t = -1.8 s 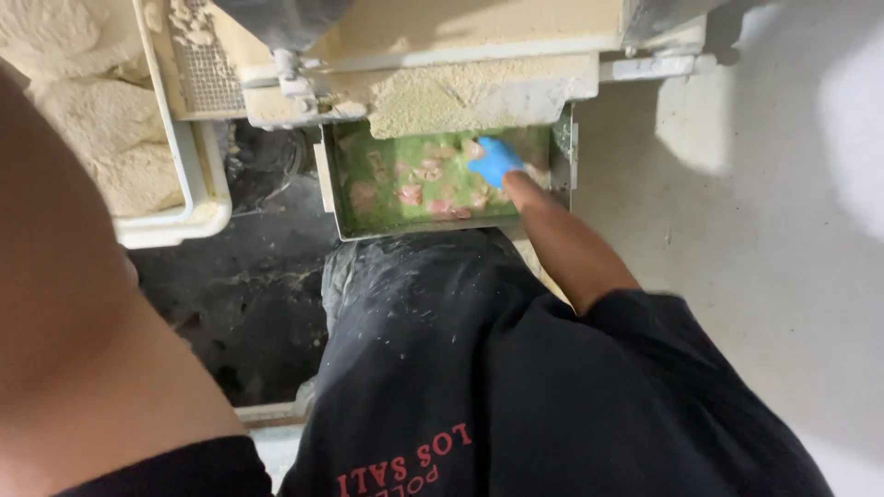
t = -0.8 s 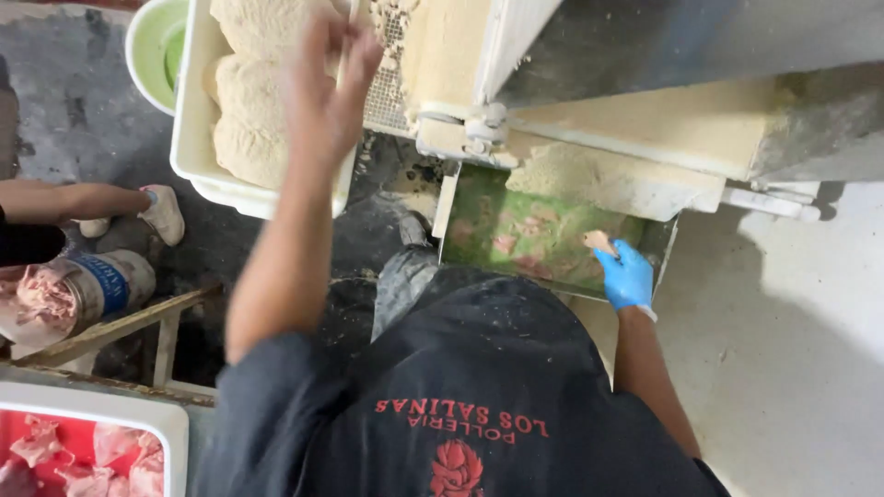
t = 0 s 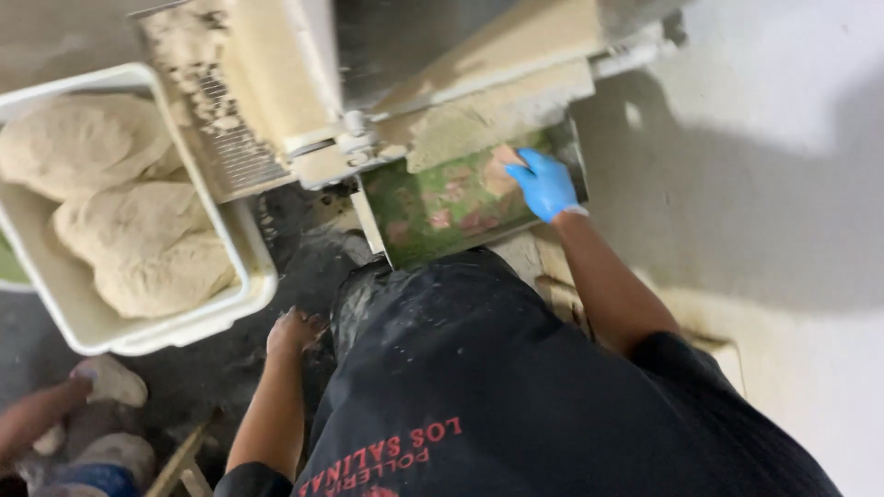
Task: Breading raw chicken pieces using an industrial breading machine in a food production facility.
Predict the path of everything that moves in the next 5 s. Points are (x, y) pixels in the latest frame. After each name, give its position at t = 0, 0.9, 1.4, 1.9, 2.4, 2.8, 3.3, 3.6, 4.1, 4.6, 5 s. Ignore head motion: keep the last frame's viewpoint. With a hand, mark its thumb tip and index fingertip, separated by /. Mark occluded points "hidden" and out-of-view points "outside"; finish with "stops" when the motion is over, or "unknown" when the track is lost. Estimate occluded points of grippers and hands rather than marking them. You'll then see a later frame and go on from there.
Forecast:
chicken fillet: (501, 168) (511, 10) (429, 40) hidden hidden hidden hidden hidden hidden (213, 16) (223, 96)
chicken fillet: hidden hidden hidden (484, 185) (510, 197) (503, 175) (504, 185) (511, 182) (534, 171) (519, 164) (505, 177)
left hand: (324, 320)/(306, 321) (341, 325)/(331, 332) (361, 341)/(347, 349) (350, 313)/(338, 313) (275, 162)/(255, 151) (257, 108)/(227, 57) (251, 87)/(247, 80) (252, 70)/(238, 75) (227, 48)/(210, 17) outside (183, 100)/(165, 58)
right hand: (508, 167)/(515, 153) (531, 22)/outside (448, 209)/(436, 179) (497, 177)/(489, 160) (518, 198)/(520, 191) (525, 171)/(531, 170) (526, 185)/(533, 186) (534, 179)/(536, 173) (558, 170)/(561, 173) (544, 176)/(548, 178) (533, 179)/(534, 170)

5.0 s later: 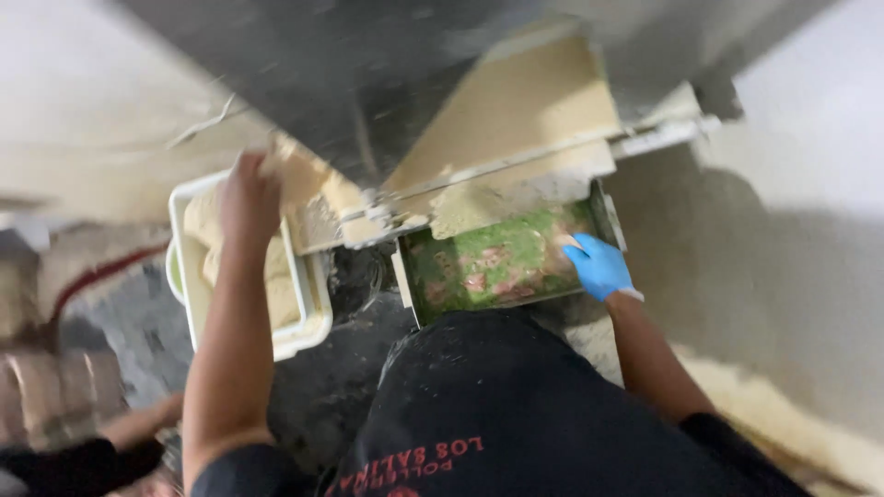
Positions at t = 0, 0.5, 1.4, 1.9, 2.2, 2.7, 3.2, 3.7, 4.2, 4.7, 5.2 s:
chicken fillet: (293, 177) (386, 260) hidden hidden hidden hidden hidden hidden hidden (324, 120) (293, 161)
chicken fillet: (559, 248) (567, 243) (566, 248) (540, 240) (508, 234) (510, 101) (477, 128) (477, 128) (477, 128) hidden hidden
left hand: (274, 180)/(268, 155) (362, 268)/(369, 242) (449, 228)/(446, 209) (425, 280)/(418, 264) (415, 285)/(408, 269) (409, 297)/(403, 280) (335, 221)/(329, 217) (347, 170)/(338, 162) (322, 150)/(322, 138) (311, 101)/(306, 88) (279, 144)/(268, 128)
right hand: (566, 248)/(573, 241) (563, 252)/(563, 248) (569, 244)/(573, 235) (556, 229)/(563, 215) (535, 212)/(545, 198) (478, 138)/(489, 128) (524, 266)/(529, 232) (551, 254)/(553, 247) (541, 254)/(541, 236) (534, 242)/(548, 242) (536, 244)/(539, 235)

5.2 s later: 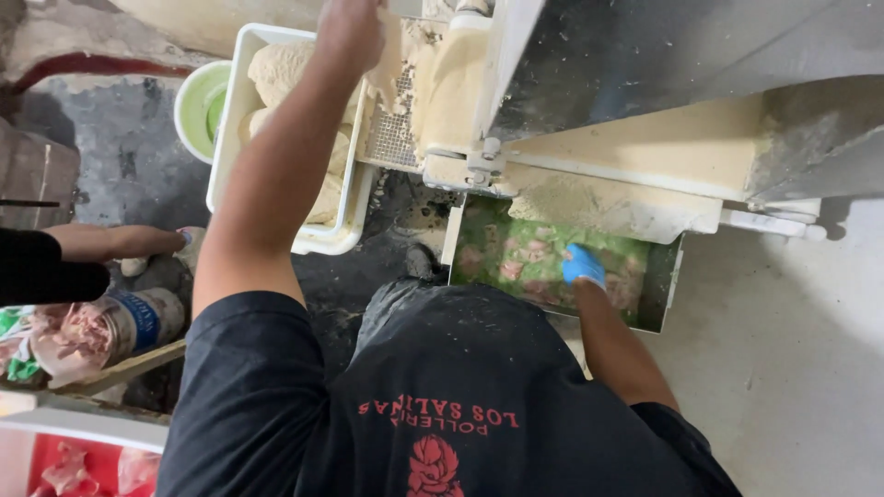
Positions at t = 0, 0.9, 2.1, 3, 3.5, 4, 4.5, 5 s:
chicken fillet: (385, 62) (371, 124) stops
chicken fillet: hidden hidden (424, 9) (477, 237) (554, 114) hidden hidden hidden
chicken fillet: hidden hidden hidden (615, 282) (644, 294) (675, 273) (629, 255) (597, 236)
left hand: (376, 34)/(376, 12) (447, 86)/(433, 88) outside (453, 221)/(458, 205) (579, 115)/(589, 105) (485, 226)/(486, 211) (471, 259)/(476, 246) (461, 262)/(466, 246)
right hand: (562, 256)/(566, 248) (585, 266)/(593, 252) (553, 289)/(555, 278) (559, 293)/(565, 287) (573, 289)/(575, 279) (614, 274)/(622, 265) (625, 265)/(618, 252) (606, 242)/(596, 226)

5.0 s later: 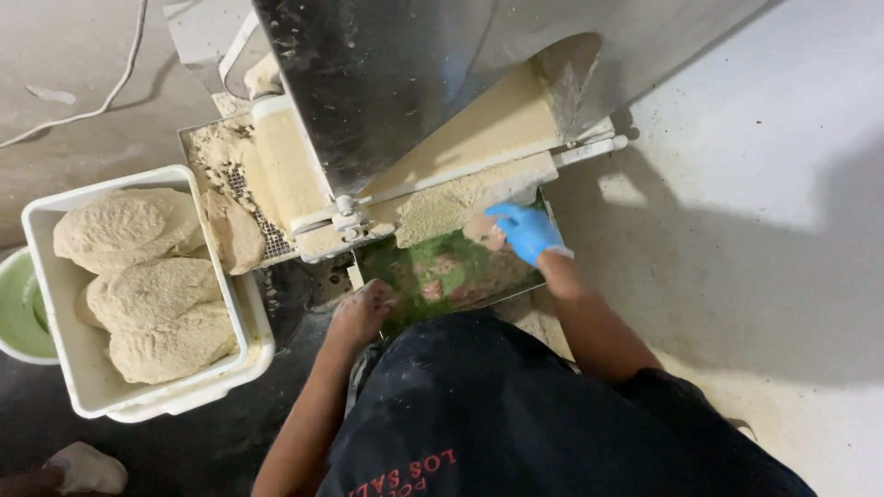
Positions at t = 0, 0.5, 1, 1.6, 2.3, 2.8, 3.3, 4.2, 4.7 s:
chicken fillet: hidden hidden hidden hidden (279, 131) (231, 126) (227, 225) stops
chicken fillet: (485, 231) (464, 131) (464, 131) (464, 131) (464, 131) hidden hidden hidden (275, 149)
left hand: (393, 309)/(390, 292) (371, 306)/(366, 304) (294, 168)/(271, 170) (266, 163)/(259, 150) (243, 104)/(247, 91) (191, 98)/(193, 82) (230, 217)/(235, 210) (304, 177)/(288, 173) (241, 139)/(241, 123)
right hand: (499, 224)/(484, 216) (442, 230)/(437, 213) (492, 266)/(490, 252) (488, 268)/(490, 263) (503, 253)/(506, 258) (499, 260)/(505, 259) (506, 259)/(509, 253) (498, 256)/(505, 252) (520, 242)/(515, 240)

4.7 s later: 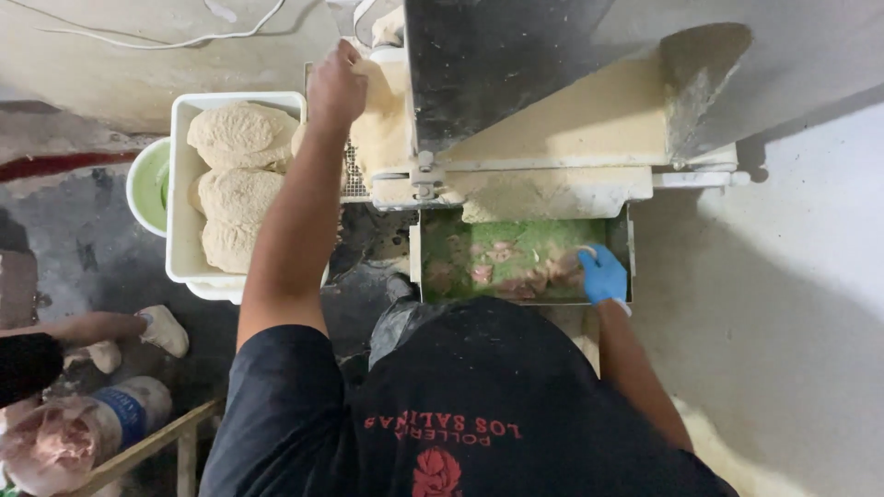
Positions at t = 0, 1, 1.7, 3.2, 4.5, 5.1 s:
chicken fillet: (374, 86) (425, 224) (498, 126) hidden (377, 93) (317, 96)
chicken fillet: (572, 261) (591, 248) (608, 244) (583, 109) (583, 109) hidden
left hand: (352, 80)/(357, 65) (365, 231)/(367, 215) (486, 146)/(498, 127) (389, 202)/(386, 194) (365, 92)/(368, 80) (305, 72)/(313, 68)
right hand: (586, 254)/(581, 251) (610, 246)/(607, 234) (622, 247)/(619, 238) (492, 169)/(501, 149) (538, 265)/(540, 258) (544, 261)/(553, 257)

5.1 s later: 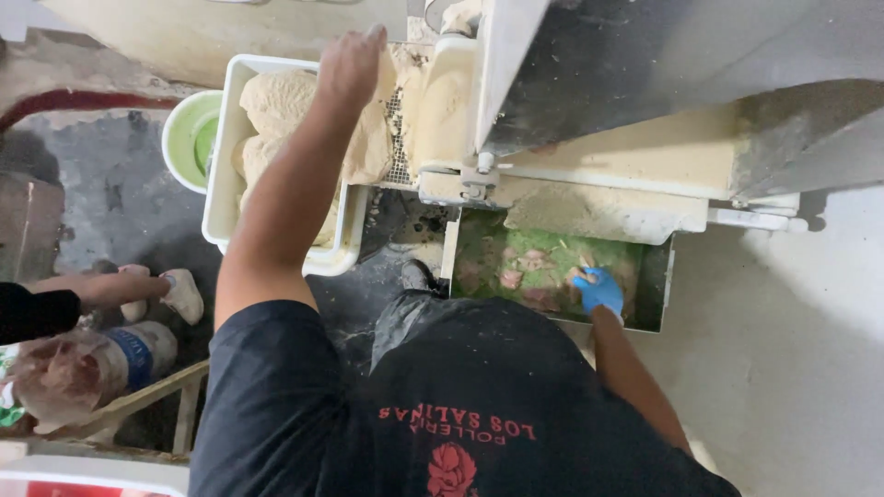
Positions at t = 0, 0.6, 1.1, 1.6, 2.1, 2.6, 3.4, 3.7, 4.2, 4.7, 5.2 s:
chicken fillet: (383, 80) (364, 139) stops
chicken fillet: hidden hidden hidden hidden (434, 87) (418, 54) (430, 207) (578, 230) (533, 50) (511, 133) hidden
chicken fillet: hidden hidden (584, 281) (570, 283) (567, 271) (550, 276) (548, 278) (544, 279) (547, 278) (545, 275) (564, 274)
left hand: (370, 51)/(378, 48) (451, 128)/(440, 115) (466, 101)/(447, 92) (434, 84)/(425, 71) (423, 54)/(416, 42) (397, 5)/outside (411, 183)/(403, 163) (566, 202)/(565, 175) (573, 59)/(581, 26) (594, 130)/(574, 94) (537, 191)/(524, 155)
right hand: (571, 275)/(580, 273) (597, 282)/(595, 283) (584, 278)/(584, 283) (566, 284)/(576, 284) (571, 271)/(573, 262) (547, 272)/(548, 261) (554, 277)/(547, 266) (551, 278)/(544, 267) (554, 274)/(546, 267) (553, 275)/(549, 265) (567, 274)/(570, 264)

